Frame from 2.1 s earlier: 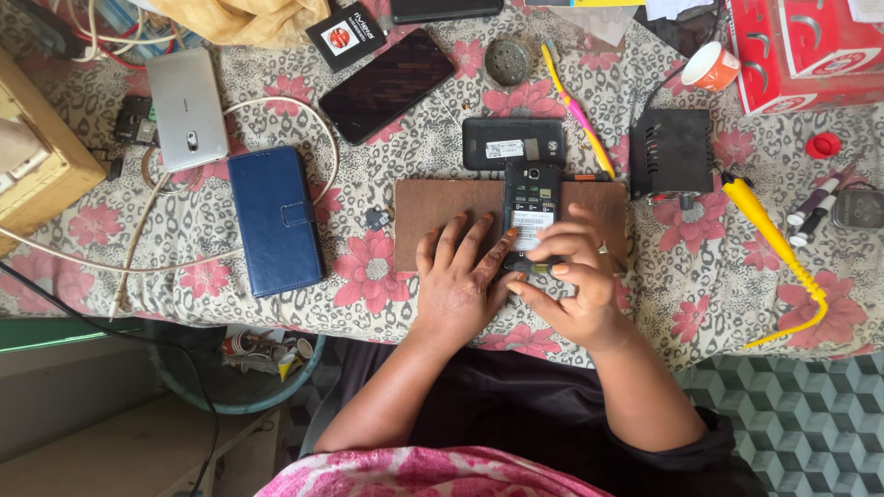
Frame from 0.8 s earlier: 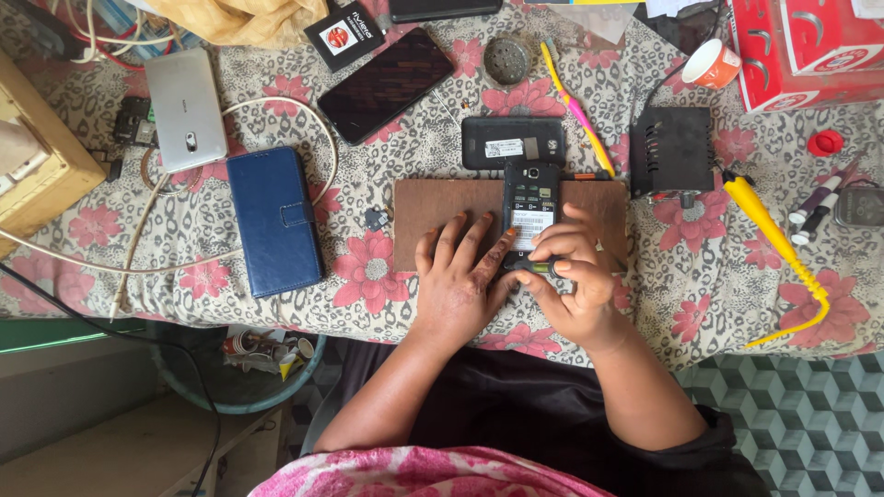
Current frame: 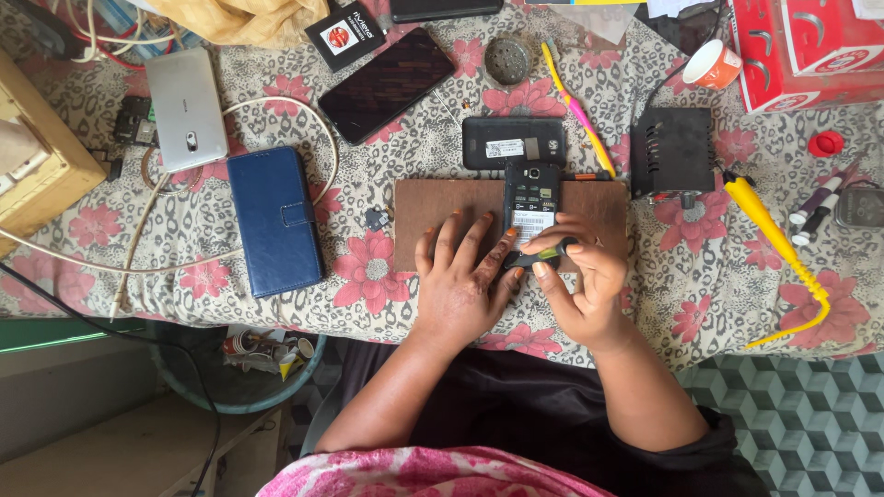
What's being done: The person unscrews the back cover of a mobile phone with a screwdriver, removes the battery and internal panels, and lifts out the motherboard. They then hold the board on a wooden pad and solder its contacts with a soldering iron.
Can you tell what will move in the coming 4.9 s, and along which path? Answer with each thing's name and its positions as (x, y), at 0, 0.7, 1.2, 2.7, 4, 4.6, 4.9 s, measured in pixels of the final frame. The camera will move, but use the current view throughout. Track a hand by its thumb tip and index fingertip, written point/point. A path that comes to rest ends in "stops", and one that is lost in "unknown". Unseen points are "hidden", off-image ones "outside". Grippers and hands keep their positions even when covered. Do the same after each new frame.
green and black screwdriver: (543, 255) (543, 266) (529, 294) (546, 287) (547, 298) (575, 304) (544, 320)
left hand: (520, 275)/(513, 233) (517, 283)/(511, 242) (510, 302)/(502, 263) (525, 299)/(518, 260) (523, 310)/(517, 270) (543, 330)/(524, 282) (528, 339)/(512, 295)
right hand: (537, 269)/(570, 254) (527, 285)/(573, 266) (516, 302)/(548, 288) (537, 301)/(574, 280) (526, 306)/(570, 289) (561, 320)/(574, 285) (532, 342)/(537, 314)

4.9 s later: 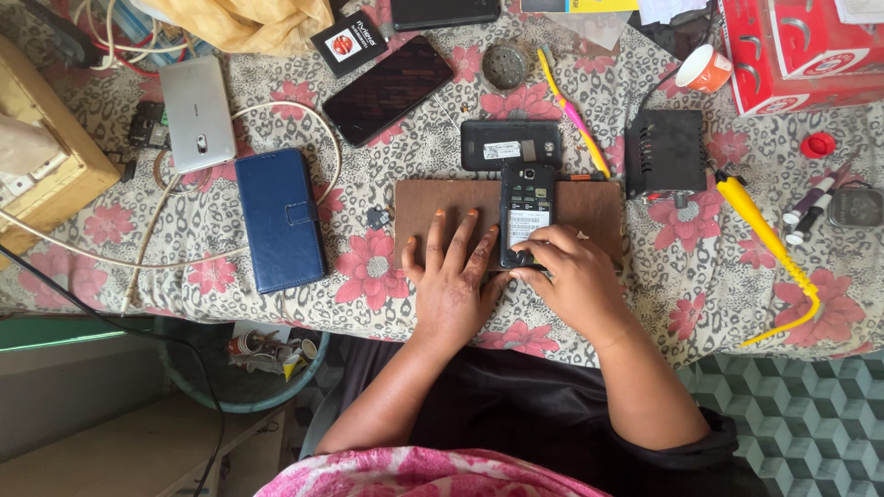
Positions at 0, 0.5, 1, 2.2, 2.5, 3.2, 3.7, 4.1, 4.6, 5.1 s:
black phone without back cover: (526, 215) (498, 241) (478, 241) (493, 199) (491, 188) (499, 186) (499, 204) (496, 197) (500, 189) (506, 189)
green and black screwdriver: (529, 253) (486, 292) (479, 251) (492, 185) (490, 167) (483, 168) (484, 196) (488, 180) (484, 159) (507, 170)
left hand: (514, 276)/(497, 230) (466, 314)/(452, 277) (449, 314)/(440, 275) (464, 259)/(460, 222) (462, 243)/(458, 207) (474, 241)/(468, 207) (476, 263)/(470, 229) (473, 254)/(468, 218) (483, 244)/(477, 210) (489, 243)/(484, 210)
right hand: (516, 275)/(521, 247) (476, 312)/(482, 284) (471, 260)/(465, 235) (484, 202)/(522, 166) (481, 184)/(518, 146) (470, 176)/(501, 148) (474, 211)/(504, 180) (482, 189)/(515, 161) (466, 170)/(485, 138) (499, 180)/(525, 152)

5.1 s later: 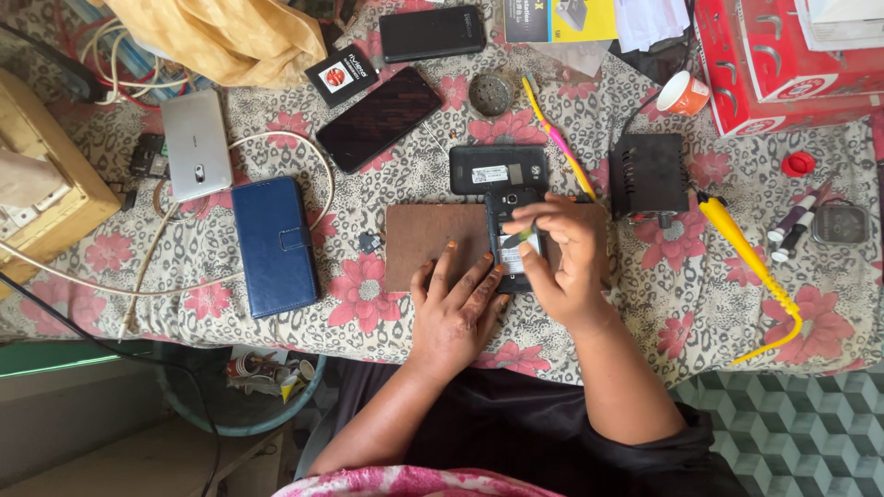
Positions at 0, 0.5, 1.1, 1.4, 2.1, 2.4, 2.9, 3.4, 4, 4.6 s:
black phone without back cover: (517, 239) (519, 242) (515, 237) (516, 242) (518, 239) (515, 239) (462, 220) stops
green and black screwdriver: (521, 236) (528, 235) (528, 226) (530, 230) (543, 220) (550, 218) (563, 211) (565, 209) (561, 208) (555, 205)
left hand: (504, 298)/(498, 267) (506, 300)/(502, 270) (502, 293)/(498, 263) (504, 299)/(500, 269) (505, 295)/(502, 265) (491, 271)/(491, 248) (475, 260)/(485, 247) (465, 254)/(476, 254) (460, 264)/(473, 253) (458, 263)/(468, 234)
right hand: (513, 243)/(538, 222) (517, 242)/(546, 221) (518, 236)/(547, 212) (518, 243)/(550, 217) (526, 235)/(568, 202) (535, 230)/(580, 198) (549, 218)/(604, 189) (552, 213)/(612, 189) (549, 213)/(612, 188) (543, 209)/(605, 179)

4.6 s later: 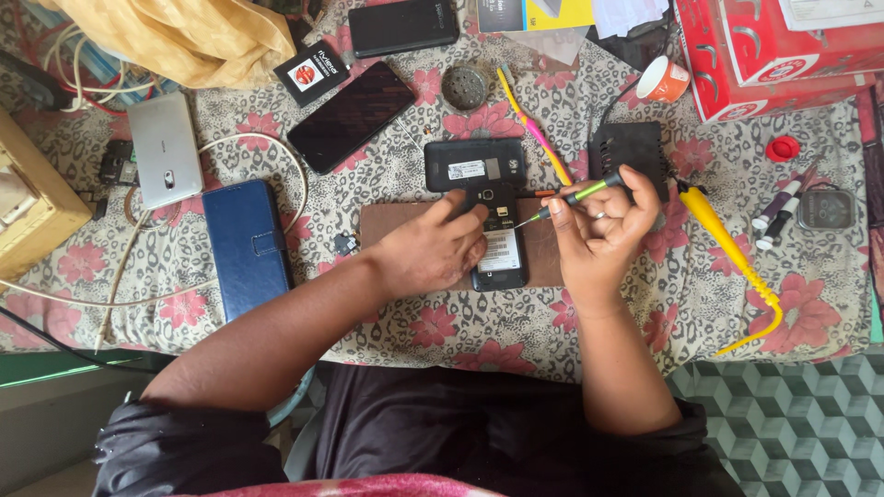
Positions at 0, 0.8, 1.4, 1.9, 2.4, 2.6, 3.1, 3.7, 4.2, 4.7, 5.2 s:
black phone without back cover: (495, 236) (495, 236) (495, 236) (495, 236) (495, 236) (495, 236) (495, 236) (495, 236) (424, 189) stops
green and black screwdriver: (570, 199) (569, 194) (557, 159) (557, 176) (552, 173) (551, 170) (535, 155) (514, 191) (510, 228) (504, 232) (495, 241)
left hand: (468, 262)/(477, 231) (427, 241)/(444, 227) (412, 232)/(422, 219) (421, 171)/(412, 160) (416, 143)/(415, 144) (408, 161)/(400, 156) (418, 286)/(417, 270) (421, 272)/(415, 239) (415, 293)/(433, 252) (422, 313)/(428, 255) (418, 306)/(432, 255)
right hand: (557, 204)/(624, 170) (555, 200)/(623, 168) (539, 164)/(622, 114) (540, 182)/(612, 141) (537, 179)/(616, 134) (536, 177)/(615, 139) (517, 165)/(598, 122) (501, 212)/(523, 146) (501, 245)/(553, 204) (497, 249)/(543, 207) (483, 263)/(520, 224)

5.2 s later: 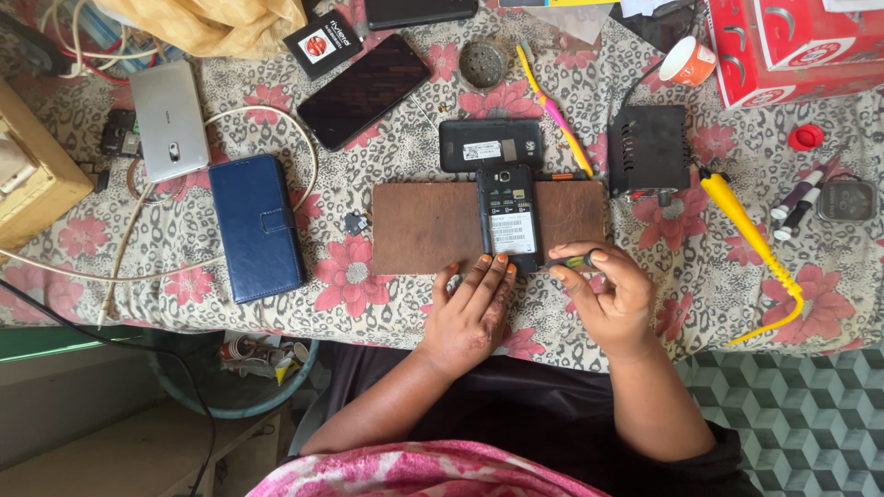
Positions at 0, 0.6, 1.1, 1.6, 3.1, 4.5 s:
green and black screwdriver: (570, 262) (573, 275) (573, 265) (573, 264) (569, 258) (602, 238)
right hand: (555, 275)/(596, 254) (564, 284)/(599, 274) (550, 270)/(599, 261) (561, 271)/(603, 262) (552, 269)/(607, 256) (600, 246)/(655, 223)

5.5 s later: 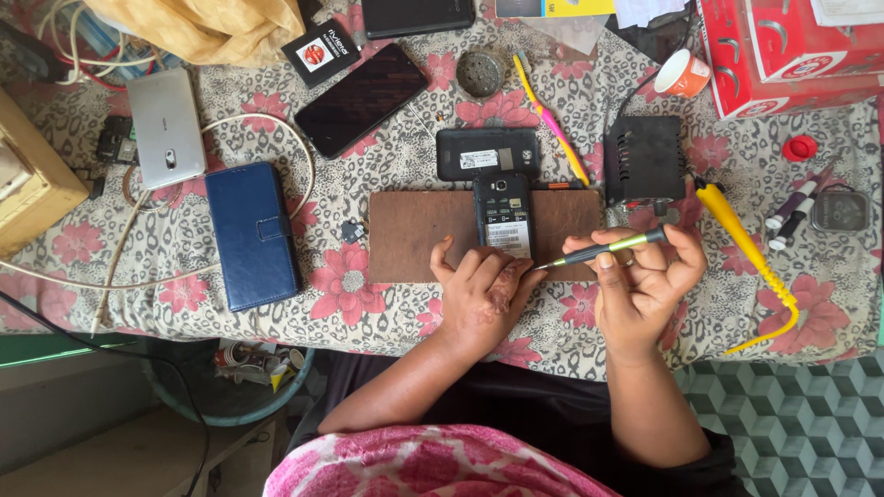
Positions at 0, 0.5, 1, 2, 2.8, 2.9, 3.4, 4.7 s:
black phone without back cover: (506, 228) (506, 228) (506, 228) (509, 230) (516, 251) (516, 252) (517, 253) (512, 277)
green and black screwdriver: (604, 248) (619, 242) (612, 242) hidden (520, 297) (519, 300) (521, 304) (593, 289)
left hand: (538, 272)/(528, 262) (493, 228)/(492, 228) (460, 147)/(453, 153) (445, 253)/(453, 229) (503, 300)/(485, 312) (501, 300)/(483, 308) (493, 293)/(479, 286) (466, 245)/(540, 254)
right hand: (605, 256)/(663, 230) (622, 248)/(680, 231) (610, 251)/(669, 227) (513, 295)/(510, 264) (524, 312)/(516, 284) (525, 312)/(514, 287) (529, 313)/(517, 287) (574, 304)/(573, 265)

